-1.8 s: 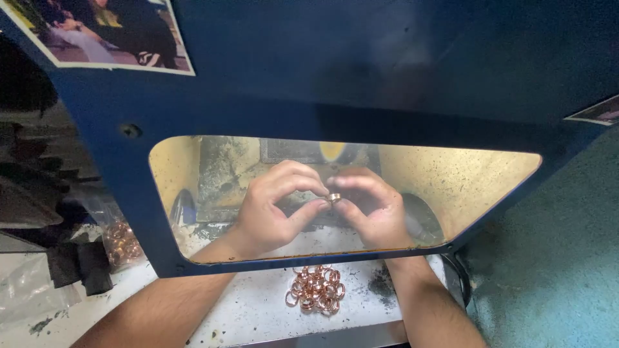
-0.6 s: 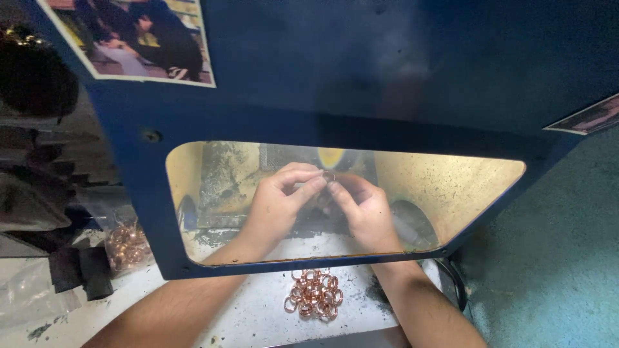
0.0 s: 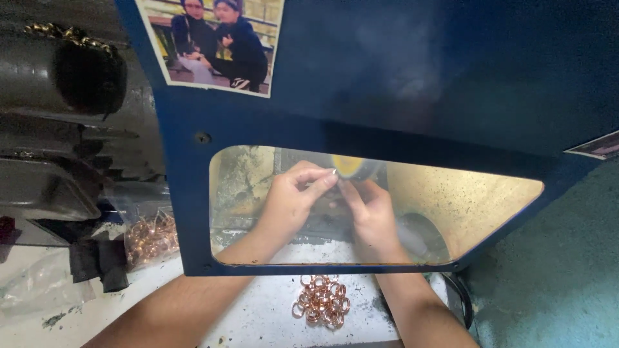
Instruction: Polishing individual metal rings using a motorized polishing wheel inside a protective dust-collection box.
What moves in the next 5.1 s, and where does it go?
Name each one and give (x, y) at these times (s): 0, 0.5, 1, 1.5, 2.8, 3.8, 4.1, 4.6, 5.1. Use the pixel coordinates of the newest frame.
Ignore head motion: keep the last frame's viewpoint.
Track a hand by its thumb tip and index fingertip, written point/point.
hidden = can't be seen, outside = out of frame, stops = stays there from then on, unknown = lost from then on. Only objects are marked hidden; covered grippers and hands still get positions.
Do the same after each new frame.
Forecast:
shiny copper-colored metal ring: (337, 173) (346, 201) (342, 196) (340, 194) (339, 179) (347, 188) (342, 179) (347, 187) (347, 189)
left hand: (336, 175)/(337, 173) (343, 204)/(348, 192) (343, 208)/(344, 189) (335, 193)/(340, 184) (337, 177)/(339, 177) (342, 190)/(347, 183) (336, 177)/(337, 174) (343, 186)/(346, 180) (346, 195)/(345, 192)
right hand: (334, 177)/(327, 184) (343, 207)/(342, 201) (336, 203)/(342, 199) (342, 196)/(345, 188) (339, 184)/(333, 188) (347, 190)/(351, 187) (343, 181)/(341, 189) (348, 187)/(348, 192) (348, 184)/(341, 189)

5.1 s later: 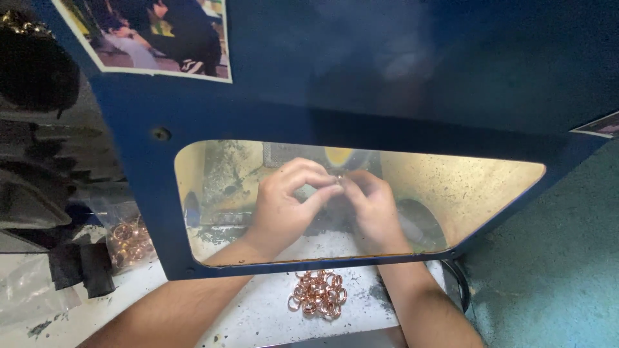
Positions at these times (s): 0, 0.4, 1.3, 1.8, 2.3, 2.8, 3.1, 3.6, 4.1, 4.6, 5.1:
shiny copper-colored metal ring: (339, 179) (336, 171) (352, 200) (352, 203) (346, 185) (343, 174) (346, 176) (339, 174) (339, 175) (344, 177) (355, 202)
left hand: (338, 185)/(337, 182) (334, 173)/(331, 169) (348, 209)/(347, 207) (348, 212)/(347, 207) (338, 192)/(342, 184) (337, 173)/(338, 169) (340, 190)/(336, 173) (335, 182)/(335, 172) (335, 185)/(336, 174) (340, 190)/(341, 180) (345, 212)/(353, 217)
right hand: (341, 174)/(335, 178) (333, 167)/(321, 179) (352, 197)/(351, 196) (352, 199)/(352, 198) (348, 183)/(344, 177) (341, 173)/(341, 175) (340, 180)/(346, 180) (336, 171)/(338, 178) (337, 174)/(338, 180) (345, 176)/(346, 180) (353, 222)/(353, 206)

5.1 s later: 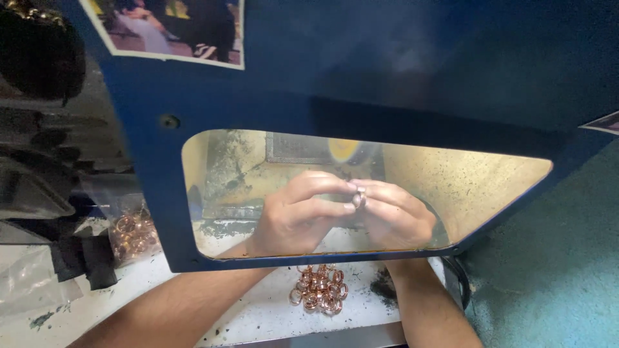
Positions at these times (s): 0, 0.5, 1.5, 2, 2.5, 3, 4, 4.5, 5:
shiny copper-colored metal ring: (359, 197) (349, 198) (335, 162) (338, 174) (333, 168) (334, 162) (338, 173) (334, 166) (336, 161)
left hand: (348, 207)/(357, 212) (350, 215)/(349, 187) (333, 167)/(333, 159) (338, 182)/(337, 165) (339, 179)/(334, 159) (339, 172)/(331, 156) (343, 182)/(338, 167) (340, 176)/(334, 159) (337, 167)/(331, 154)
right hand: (356, 218)/(356, 202) (342, 206)/(346, 198) (340, 161)/(334, 171) (346, 178)/(328, 183) (340, 166)/(318, 178) (342, 161)/(325, 175) (349, 170)/(334, 182) (343, 163)/(328, 178) (349, 166)/(334, 178)

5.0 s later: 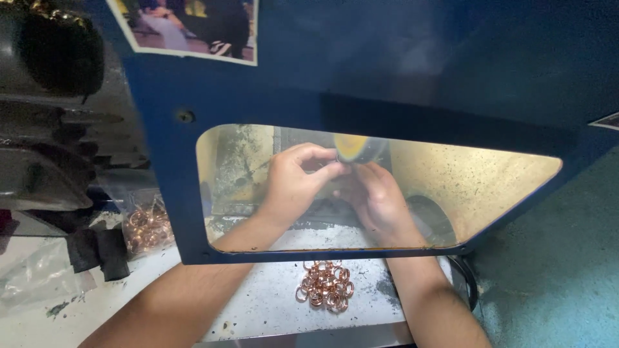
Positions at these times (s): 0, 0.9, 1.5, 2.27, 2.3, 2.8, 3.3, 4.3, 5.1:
shiny copper-colored metal ring: (343, 159) (348, 186) (347, 187) (347, 166) (347, 165) (344, 164) (343, 163) (356, 195) (346, 180)
left hand: (345, 165)/(339, 152) (351, 198)/(349, 173) (349, 195)/(350, 178) (344, 167)/(344, 159) (344, 166)/(344, 158) (343, 168)/(343, 160) (342, 166)/(343, 159) (352, 199)/(350, 189) (342, 189)/(345, 176)
right hand: (357, 164)/(342, 176) (357, 183)/(345, 187) (357, 189)/(344, 187) (350, 167)/(338, 169) (350, 165)/(339, 169) (349, 166)/(344, 175) (348, 167)/(342, 173) (361, 193)/(352, 195) (345, 186)/(347, 182)

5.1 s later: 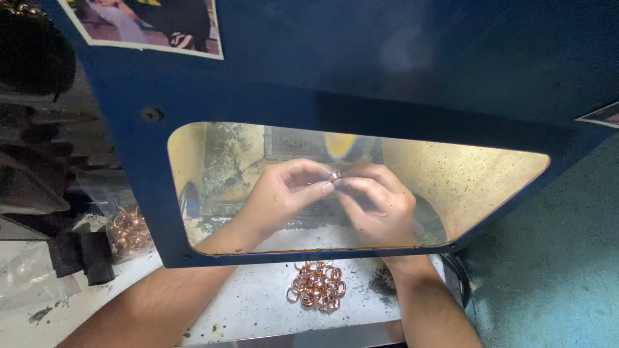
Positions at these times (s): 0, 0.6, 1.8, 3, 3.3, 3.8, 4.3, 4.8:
shiny copper-colored metal ring: (335, 178) (338, 180) (340, 185) (331, 161) (334, 161) (331, 159) (339, 181) (330, 157)
left hand: (331, 187)/(334, 174) (331, 181)/(335, 176) (333, 190)/(337, 177) (329, 160)/(333, 159) (329, 158)/(333, 156) (327, 160)/(332, 157) (337, 190)/(339, 173) (334, 166)/(328, 155)
right hand: (334, 183)/(335, 180) (340, 179)/(338, 174) (338, 187)/(338, 178) (331, 163)/(326, 165) (328, 162)/(326, 168) (333, 165)/(333, 166) (342, 185)/(336, 180) (338, 156)/(320, 158)

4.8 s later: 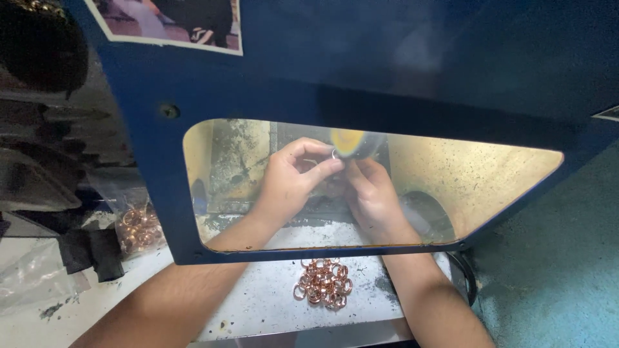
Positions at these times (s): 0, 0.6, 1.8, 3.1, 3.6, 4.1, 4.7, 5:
right hand: (345, 153)/(327, 156) (355, 161)/(335, 168) (357, 164)/(338, 179) (348, 159)/(336, 171) (345, 168)/(339, 164) (342, 165)/(339, 154) (346, 164)/(343, 156) (345, 161)/(344, 158)

